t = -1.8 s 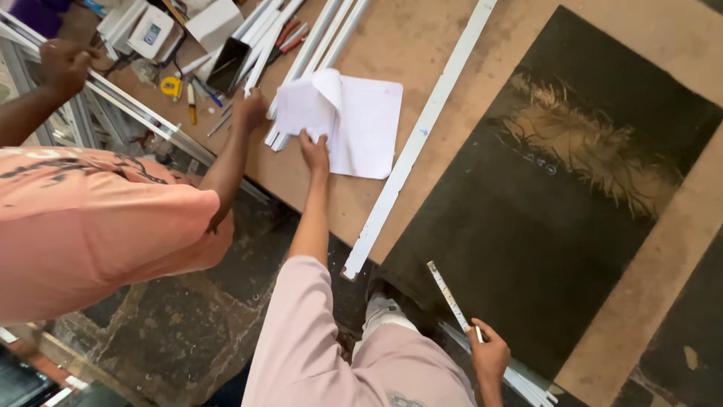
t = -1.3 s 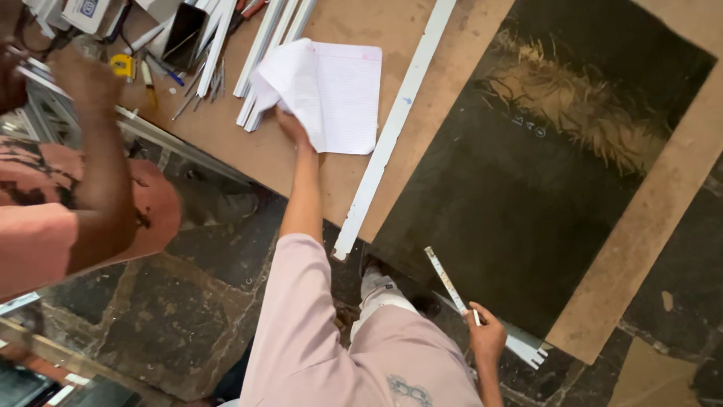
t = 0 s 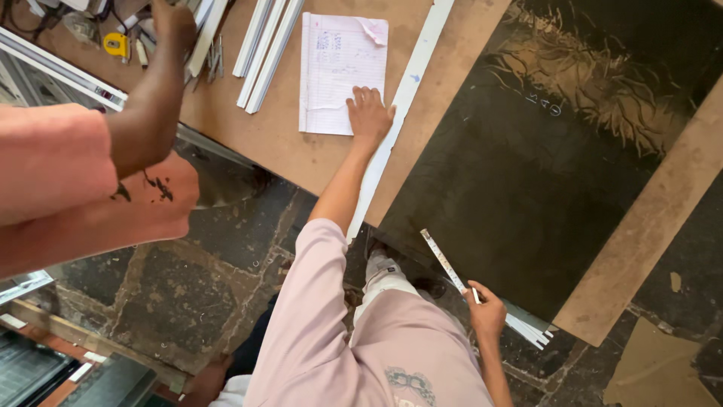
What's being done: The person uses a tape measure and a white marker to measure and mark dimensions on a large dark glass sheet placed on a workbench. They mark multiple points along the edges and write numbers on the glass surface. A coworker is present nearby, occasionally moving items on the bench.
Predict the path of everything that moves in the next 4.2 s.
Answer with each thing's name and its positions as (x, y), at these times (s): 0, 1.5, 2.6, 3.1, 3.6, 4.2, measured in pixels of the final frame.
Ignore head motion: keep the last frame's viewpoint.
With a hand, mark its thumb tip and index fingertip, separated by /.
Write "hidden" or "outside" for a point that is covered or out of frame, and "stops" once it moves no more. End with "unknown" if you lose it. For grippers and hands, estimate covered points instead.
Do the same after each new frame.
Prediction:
long white straightedge: (404, 102) (358, 98) (349, 121) stops
blue tape measure: (467, 294) (466, 288) (447, 266) (445, 237) (439, 239) (434, 225)
white marker pencil: (476, 295) (475, 289) (455, 268) (453, 238) (456, 240) (446, 242)
left hand: (395, 107)/(373, 88) (381, 115)/(368, 96) (390, 224)/(389, 226) (387, 199)/(384, 199) (385, 200)/(381, 200) (430, 229)/(437, 234)
right hand: (465, 290)/(473, 282) (466, 283)/(473, 275) (450, 264)/(454, 255) (453, 236)/(455, 227) (455, 240)/(457, 231) (445, 238)/(449, 231)

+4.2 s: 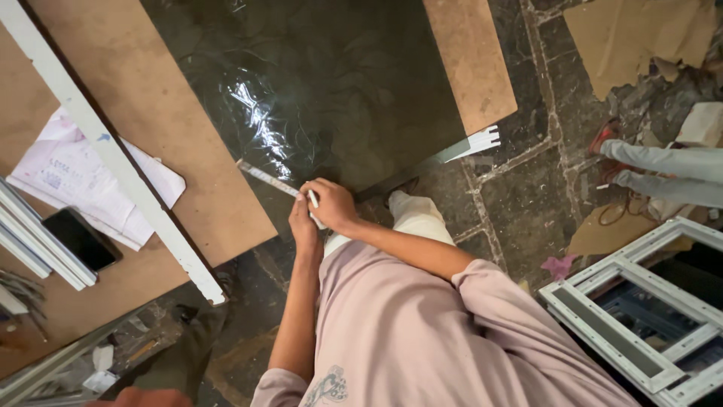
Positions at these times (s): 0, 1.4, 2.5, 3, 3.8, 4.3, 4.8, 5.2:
blue tape measure: (296, 194) (330, 218) (327, 173) (287, 194) (280, 209) (273, 204) (264, 202) (263, 202)
white marker pencil: (313, 199) (461, 147) (461, 111) (467, 108) (476, 105) (347, 194) (323, 196) (316, 196)
left hand: (300, 197)/(313, 190) (334, 217)/(331, 216) (320, 175)/(314, 171) (298, 188)/(290, 191) (284, 198)/(275, 200) (284, 197)/(275, 197) stops
right hand: (308, 197)/(304, 190) (443, 140)/(446, 132) (459, 106)/(459, 95) unknown

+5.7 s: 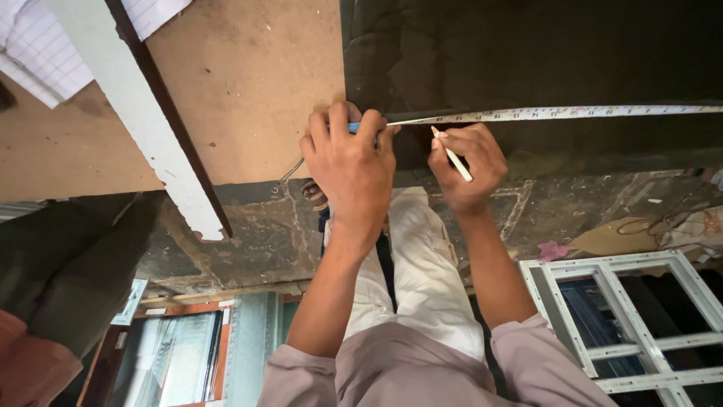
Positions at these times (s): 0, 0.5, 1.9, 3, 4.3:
blue tape measure: (356, 128) (356, 126) (373, 134) hidden hidden
white marker pencil: (452, 155) (451, 157) (480, 165) outside outside
right hand: (436, 137)/(443, 139) (434, 139)/(442, 141) (463, 147)/(468, 151) outside outside

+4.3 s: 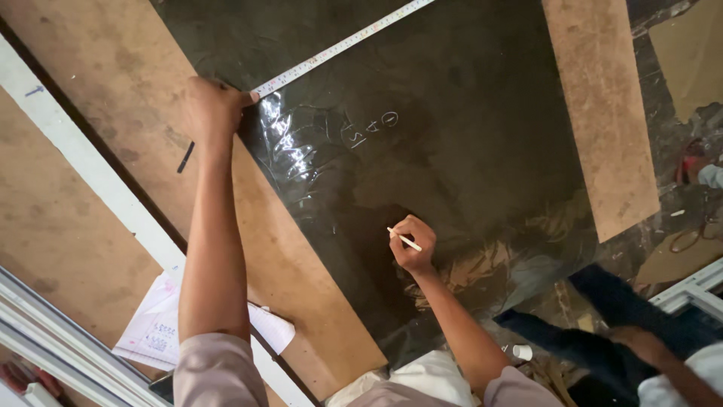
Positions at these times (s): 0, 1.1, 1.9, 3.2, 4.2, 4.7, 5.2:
white marker pencil: (404, 239) (305, 85) (324, 72) hidden (302, 81) (302, 82) (295, 84)
left hand: (255, 99)/(232, 102) (243, 90)/(230, 96) stops
right hand: (394, 231)/(398, 233) (293, 84)/(295, 79) (315, 64)/(317, 61) unknown

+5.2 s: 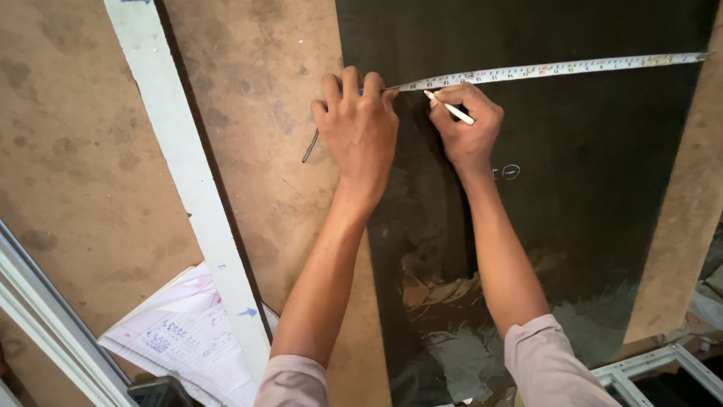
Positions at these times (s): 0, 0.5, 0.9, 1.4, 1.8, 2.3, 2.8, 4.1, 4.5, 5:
blue tape measure: (371, 90) (371, 91) (374, 92) (385, 166) (354, 389) (353, 402) outside stops
white marker pencil: (450, 107) (448, 110) (473, 102) (519, 217) outside (384, 370) (328, 378) stops
black smartphone: (162, 395) (162, 395) (162, 395) (162, 395) (162, 395) (162, 395) (162, 395) hidden outside outside
left hand: (390, 90)/(376, 93) (389, 91)/(377, 93) (388, 92)/(376, 93) (385, 151)/(369, 147) (356, 356)/(358, 360) (355, 376)/(340, 366) outside outside outside outside
right hand: (435, 100)/(438, 96) (435, 103)/(438, 100) (452, 97)/(458, 98) (497, 190)/(500, 200) outside (385, 361)/(381, 338) (386, 398)/(381, 393) outside outside outside

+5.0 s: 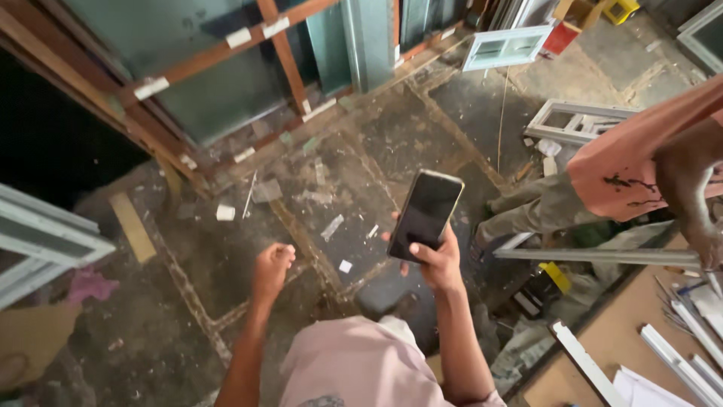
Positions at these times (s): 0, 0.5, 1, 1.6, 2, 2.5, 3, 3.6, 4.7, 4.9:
long white straightedge: (590, 366) (590, 366) (590, 366) (590, 366) (590, 366) (590, 366) (590, 366) (590, 366) outside outside
black smartphone: (426, 217) (428, 208) (476, 249) (571, 260) (630, 296) outside outside outside stops
left hand: (291, 248)/(294, 252) (274, 236)/(274, 232) (405, 290)/(393, 292) (462, 297)/(445, 294) (488, 277)/(479, 278) (520, 272)/(521, 275) (531, 275)/(524, 275) (530, 271)/(523, 274) (534, 363)/(548, 349) (488, 389)/(505, 374)
right hand: (412, 245)/(415, 208) (418, 244)/(417, 201) (465, 262)/(468, 241) (568, 263)/(561, 253) (625, 296)/(616, 285) outside outside (587, 288)/(578, 281) outside outside

